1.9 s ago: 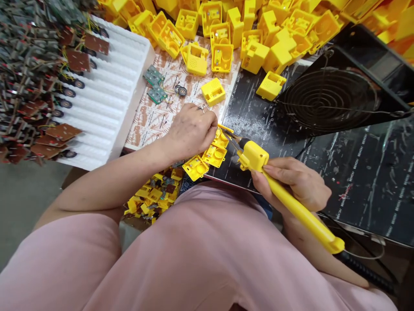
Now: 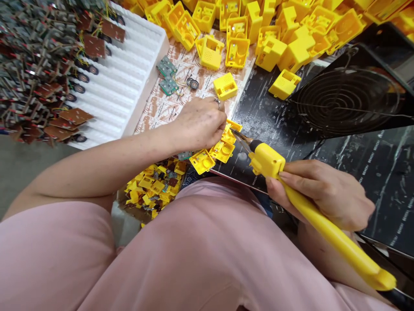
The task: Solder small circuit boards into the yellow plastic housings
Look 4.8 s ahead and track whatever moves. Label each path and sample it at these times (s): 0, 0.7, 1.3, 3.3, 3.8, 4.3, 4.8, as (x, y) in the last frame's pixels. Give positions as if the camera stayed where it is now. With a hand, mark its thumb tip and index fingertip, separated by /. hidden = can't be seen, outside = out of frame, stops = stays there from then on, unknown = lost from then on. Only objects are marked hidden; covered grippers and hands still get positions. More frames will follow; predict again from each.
yellow soldering gun: (294, 194) (281, 190) hidden hidden (388, 193) (319, 180) (267, 145)
yellow plastic housing: (225, 86) (225, 86) (225, 86) (225, 86) (225, 86) (225, 86) (218, 152)
left hand: (218, 129)/(216, 131) (215, 131)/(214, 132) (214, 131)/(214, 130) (154, 199)/(162, 194) (244, 69)/(251, 35) (223, 146)/(234, 135) (214, 137)/(216, 133)
right hand: (262, 177)/(268, 183) (254, 174)/(264, 185) unknown

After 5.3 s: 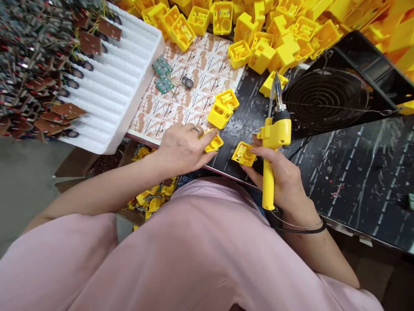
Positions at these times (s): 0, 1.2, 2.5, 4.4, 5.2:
yellow soldering gun: (271, 151) (250, 143) (269, 108) hidden (289, 186)
yellow plastic housing: (213, 142) (228, 145) (223, 147) stops
yellow plastic housing: (219, 115) (191, 131) (211, 138) stops
yellow plastic housing: (228, 100) (228, 100) (249, 117) (254, 131) (254, 131)
yellow plastic housing: hidden hidden (235, 95) (237, 122) (237, 122)
left hand: (217, 153)/(215, 132) (201, 144)/(193, 116) (238, 102)/(242, 83) (199, 136)/(203, 138) (198, 138)/(199, 139)
right hand: (244, 165)/(246, 151) (229, 154)/(230, 142) (248, 129)/(248, 108) unknown

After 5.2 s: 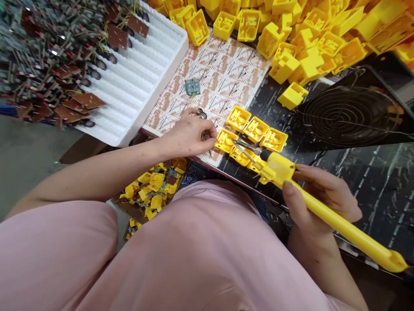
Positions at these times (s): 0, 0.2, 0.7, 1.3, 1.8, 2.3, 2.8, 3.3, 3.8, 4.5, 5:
yellow soldering gun: (307, 199) (290, 199) (292, 194) (276, 194) (277, 195) (295, 195) (295, 193) (278, 195) (288, 196) (290, 193) (294, 192)
left hand: (212, 140)/(212, 141) (213, 141)/(211, 142) (215, 133)/(213, 135) (217, 134)/(215, 136) (217, 133)/(217, 135) (217, 131)/(214, 135) (215, 132)/(213, 133) (218, 132)/(217, 134) (218, 132)/(216, 134) stops
right hand: (275, 181)/(305, 167) (263, 186)/(287, 174) (264, 178)/(284, 166) (252, 177)/(261, 182) (249, 178)/(257, 182) (263, 175)/(273, 176) (266, 178)/(295, 158) (251, 177)/(261, 182) (260, 179)/(270, 184) (262, 174)/(274, 181) (265, 174)/(290, 156)

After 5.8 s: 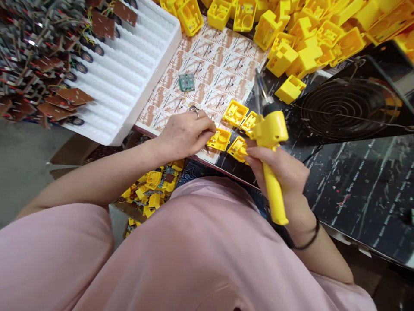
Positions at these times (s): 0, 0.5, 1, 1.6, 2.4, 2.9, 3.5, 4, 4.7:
yellow soldering gun: (271, 155) (241, 138) (305, 209) (273, 212) (300, 197) (299, 195) (278, 111) (296, 128) (293, 180)
yellow plastic housing: (235, 113) (235, 113) (235, 113) (235, 113) (235, 113) (235, 113) (235, 113) (235, 113) (230, 123)
left hand: (210, 130)/(211, 133) (209, 136)/(210, 141) (210, 140)/(208, 144) (212, 141)/(209, 144) (211, 140)/(207, 144) (191, 108)/(207, 100) (208, 112)/(207, 117) (203, 109)/(205, 111) (213, 124)/(213, 126)
right hand: (240, 157)/(243, 148) (220, 150)/(224, 140) (269, 193)/(284, 175) (246, 192)/(250, 197) (273, 184)/(281, 172) (273, 173)/(288, 156) (253, 116)/(251, 112) (253, 131)/(259, 112) (260, 168)/(272, 164)

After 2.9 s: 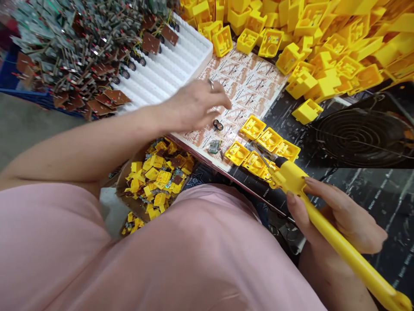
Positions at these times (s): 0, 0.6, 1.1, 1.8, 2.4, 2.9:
yellow soldering gun: (314, 213) (298, 131) (317, 148) (309, 198) (303, 197) (326, 202)
yellow plastic housing: (253, 128) (253, 128) (253, 128) (250, 135) stops
left hand: (214, 117)/(228, 112) (228, 122)/(226, 127) (225, 119)/(226, 121) (231, 134)/(230, 135) stops
right hand: (287, 188)/(306, 173) (274, 132)/(271, 128) (273, 146)/(281, 129) (275, 181)/(289, 179) (272, 179)/(279, 182) (287, 181)/(297, 172)

